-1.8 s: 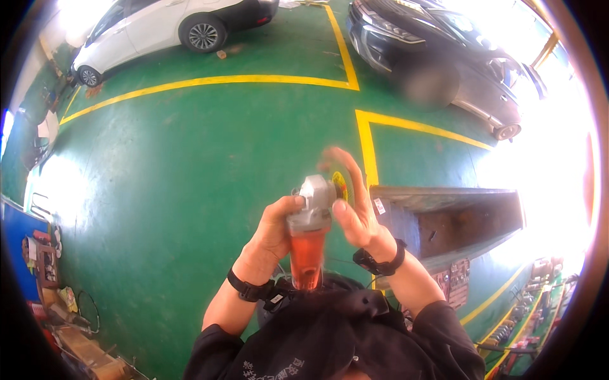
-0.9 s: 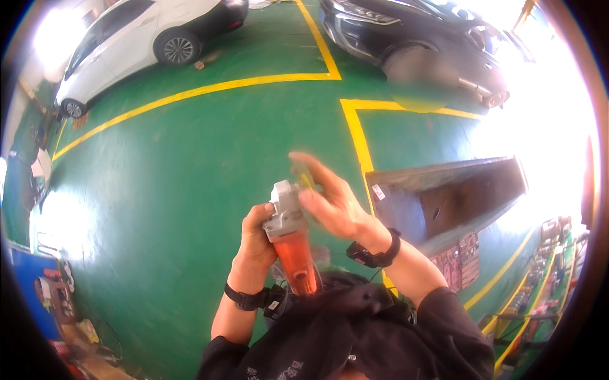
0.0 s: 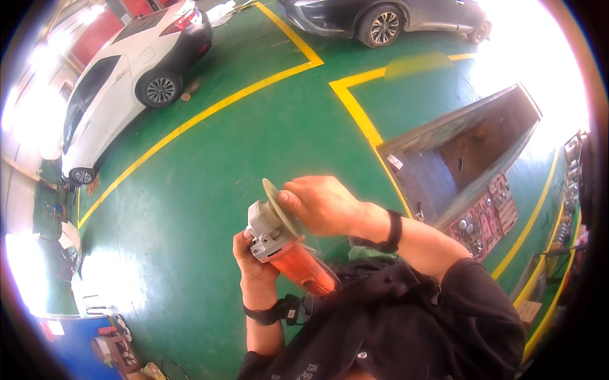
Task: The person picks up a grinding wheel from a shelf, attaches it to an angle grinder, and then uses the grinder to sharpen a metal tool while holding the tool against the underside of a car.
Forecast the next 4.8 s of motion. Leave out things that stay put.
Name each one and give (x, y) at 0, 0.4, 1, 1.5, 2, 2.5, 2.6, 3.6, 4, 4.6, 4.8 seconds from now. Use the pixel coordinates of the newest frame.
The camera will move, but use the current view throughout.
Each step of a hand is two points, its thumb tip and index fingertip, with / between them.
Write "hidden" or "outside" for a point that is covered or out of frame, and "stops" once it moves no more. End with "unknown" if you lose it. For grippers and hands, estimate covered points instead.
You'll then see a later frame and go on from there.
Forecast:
orange angle grinder: (285, 251) (291, 250) (303, 248) (302, 249) (301, 250) (301, 250) (299, 250) (300, 249) (303, 250) (292, 242) (275, 222)
grinding disc with yellow label: (282, 208) (285, 202) (297, 196) (296, 203) (293, 203) (295, 200) (295, 200) (296, 200) (296, 200) (293, 193) (268, 173)
left hand: (245, 233)/(276, 209) (250, 231)/(281, 207) (275, 224)/(300, 211) (270, 225)/(299, 211) (269, 225)/(302, 216) (269, 238)/(306, 214) (272, 240)/(306, 215) (277, 228)/(306, 214) (280, 226)/(310, 218) (271, 220)/(299, 211) (247, 198)/(270, 191)
right hand: (289, 205)/(290, 199) (298, 214)/(295, 196) (292, 196)/(286, 180) (296, 219)/(283, 178) (288, 206)/(279, 183) (293, 198)/(281, 182) (294, 197)/(281, 183) (303, 208)/(285, 187) (305, 210)/(287, 188) (297, 203)/(284, 172) (280, 237)/(283, 201)

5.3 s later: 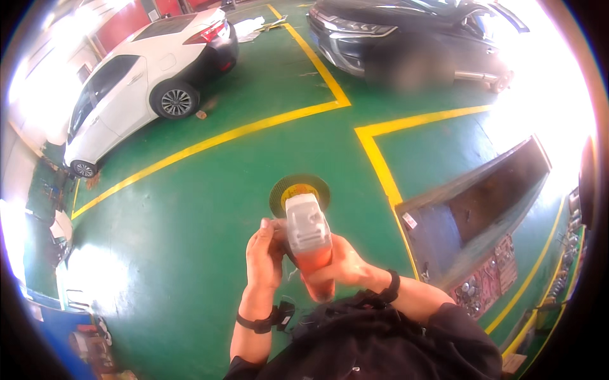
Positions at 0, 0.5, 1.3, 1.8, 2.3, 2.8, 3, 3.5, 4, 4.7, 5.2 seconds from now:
orange angle grinder: (311, 247) (292, 145) (266, 63) (268, 35) (265, 23) (269, 8) (268, 1) (262, 4) outside outside outside
grinding disc with yellow label: (300, 197) (282, 110) (264, 49) (264, 27) (264, 17) (270, 3) outside (261, 1) outside outside outside
thin metal tool: hidden (273, 162) (250, 64) (258, 48) (256, 34) (255, 27) (248, 25) (254, 6) outside outside outside
left hand: (265, 218)/(287, 221) (267, 132)/(269, 132) (248, 50)/(249, 56) (253, 38)/(259, 42) (253, 26)/(260, 29) (253, 25)/(255, 25) (243, 23)/(244, 23) (252, 7)/(253, 5) outside outside outside
right hand: (311, 277)/(300, 246) (292, 165)/(281, 145) (261, 71)/(258, 66) (268, 38)/(263, 37) (263, 26)/(262, 25) (265, 10)/(265, 10) (266, 1)/(266, 3) (261, 3)/(259, 6) outside/(264, 0) outside outside

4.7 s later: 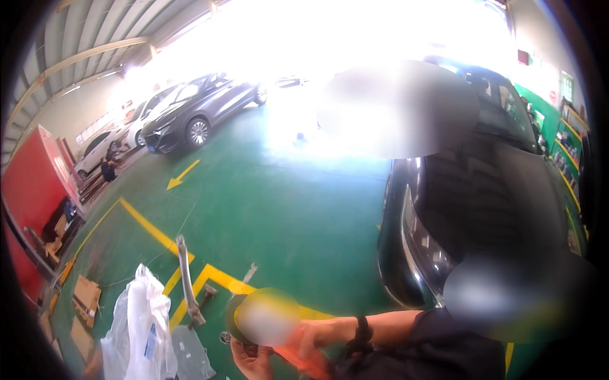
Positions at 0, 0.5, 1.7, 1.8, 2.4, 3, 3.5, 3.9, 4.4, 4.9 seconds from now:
orange angle grinder: (285, 337) (223, 198) (219, 145) (218, 144) (186, 153) (182, 164) (166, 162) (154, 161) (150, 162) (140, 157)
grinding disc with yellow label: (250, 316) (213, 175) (219, 135) (218, 135) (183, 153) (180, 164) (165, 162) (154, 161) (150, 162) (140, 156)
thin metal tool: (269, 314) (201, 197) hidden hidden hidden hidden hidden hidden hidden hidden
left hand: (259, 343)/(245, 335) (178, 263)/(179, 261) (153, 232)/(155, 235) (154, 233)/(156, 237) (155, 232)/(156, 233) (141, 219)/(140, 220) (130, 214)/(132, 217) (119, 199)/(119, 200) (111, 199)/(112, 200) (112, 193)/(114, 193)
right hand: (302, 356)/(268, 349) (229, 209)/(215, 201) (218, 140)/(221, 142) (216, 141)/(219, 143) (185, 154)/(186, 154) (180, 164)/(182, 165) (165, 162)/(167, 163) (153, 161)/(154, 163) (148, 163)/(150, 163) (138, 158)/(140, 158)

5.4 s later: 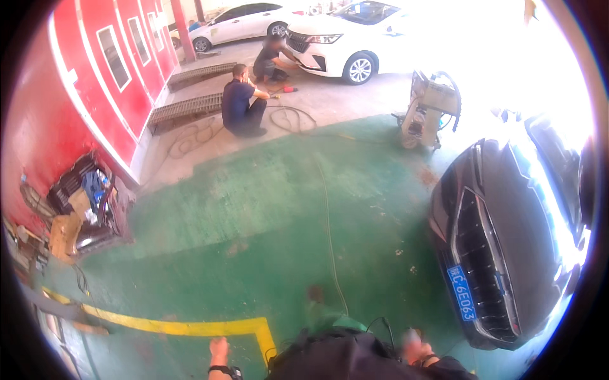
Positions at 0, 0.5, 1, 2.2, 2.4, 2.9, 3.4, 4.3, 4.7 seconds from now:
orange angle grinder: (412, 347) (401, 254) (374, 199) (346, 90) (344, 86) (329, 66) (315, 64) (313, 78) (315, 73)
grinding disc with yellow label: (412, 335) (401, 241) (375, 189) (345, 89) (343, 85) (327, 66) (312, 65) hidden hidden
left hand: (223, 337)/(226, 340) (222, 297)/(225, 300) (226, 171)/(230, 176) (259, 97)/(261, 100) (261, 96)/(263, 99) (268, 86)/(269, 89) (270, 80)/(270, 83) (287, 99)/(286, 103) (282, 106)/(279, 111)
right hand: (407, 349)/(414, 346) (398, 261)/(397, 257) (372, 199)/(372, 202) (344, 91)/(346, 92) (343, 86)/(344, 88) (329, 65)/(331, 67) (317, 62)/(317, 64) (315, 74)/(315, 75) (314, 72)/(315, 74)

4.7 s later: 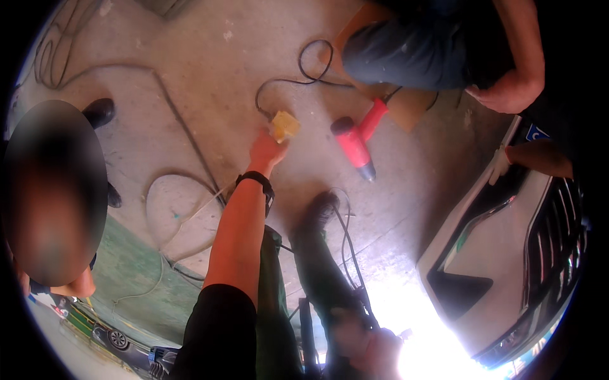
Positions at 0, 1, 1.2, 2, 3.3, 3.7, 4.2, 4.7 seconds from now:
orange angle grinder: (356, 339) outside (347, 376) outside hidden hidden (77, 358) (83, 356)
grinding disc with yellow label: hidden (307, 369) (330, 350) (373, 376) hidden hidden hidden (79, 358)
thin metal tool: hidden hidden hidden hidden (88, 373) (86, 363) (84, 359) (88, 356)
yellow extension cord socket: (284, 125) outside outside outside outside (174, 366) (146, 365) (137, 352)
left hand: (286, 139)/(268, 128) (297, 379)/(302, 370) outside/(316, 377) outside (217, 365)/(219, 367) (173, 353)/(174, 353) (147, 357)/(150, 357) (135, 345)/(137, 345)
right hand: (348, 349)/(357, 332) outside/(305, 370) (354, 379)/(331, 353) outside/(382, 366) unknown

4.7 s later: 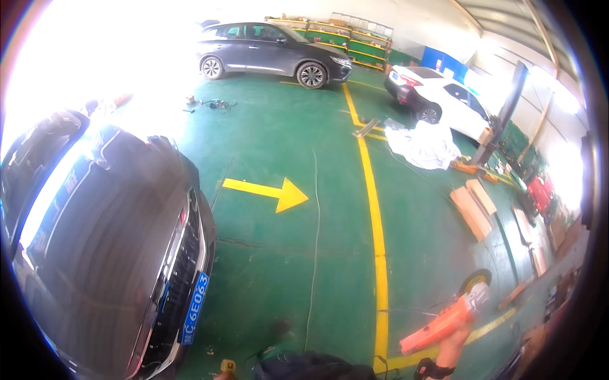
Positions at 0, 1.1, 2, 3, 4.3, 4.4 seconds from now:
orange angle grinder: (448, 319) (334, 99) (263, 61) (215, 56) (182, 54) (181, 54)
grinding disc with yellow label: (475, 286) (338, 84) (264, 53) (216, 50) (184, 49) (182, 50)
thin metal tool: (419, 312) (318, 103) (256, 65) (209, 60) (179, 56) (177, 57)
yellow extension cord socket: (227, 367) (237, 217) (213, 152) (174, 115) (148, 98) (146, 99)
left hand: (238, 373)/(234, 375) (246, 217)/(245, 219) (222, 152)/(220, 152) (179, 115)/(178, 115) (152, 98)/(151, 98) (149, 99)/(148, 99)
right hand: (459, 321)/(460, 301) (335, 97)/(336, 95) (263, 59)/(264, 60) (215, 53)/(216, 55) (182, 53)/(184, 53) (180, 53)/(182, 53)

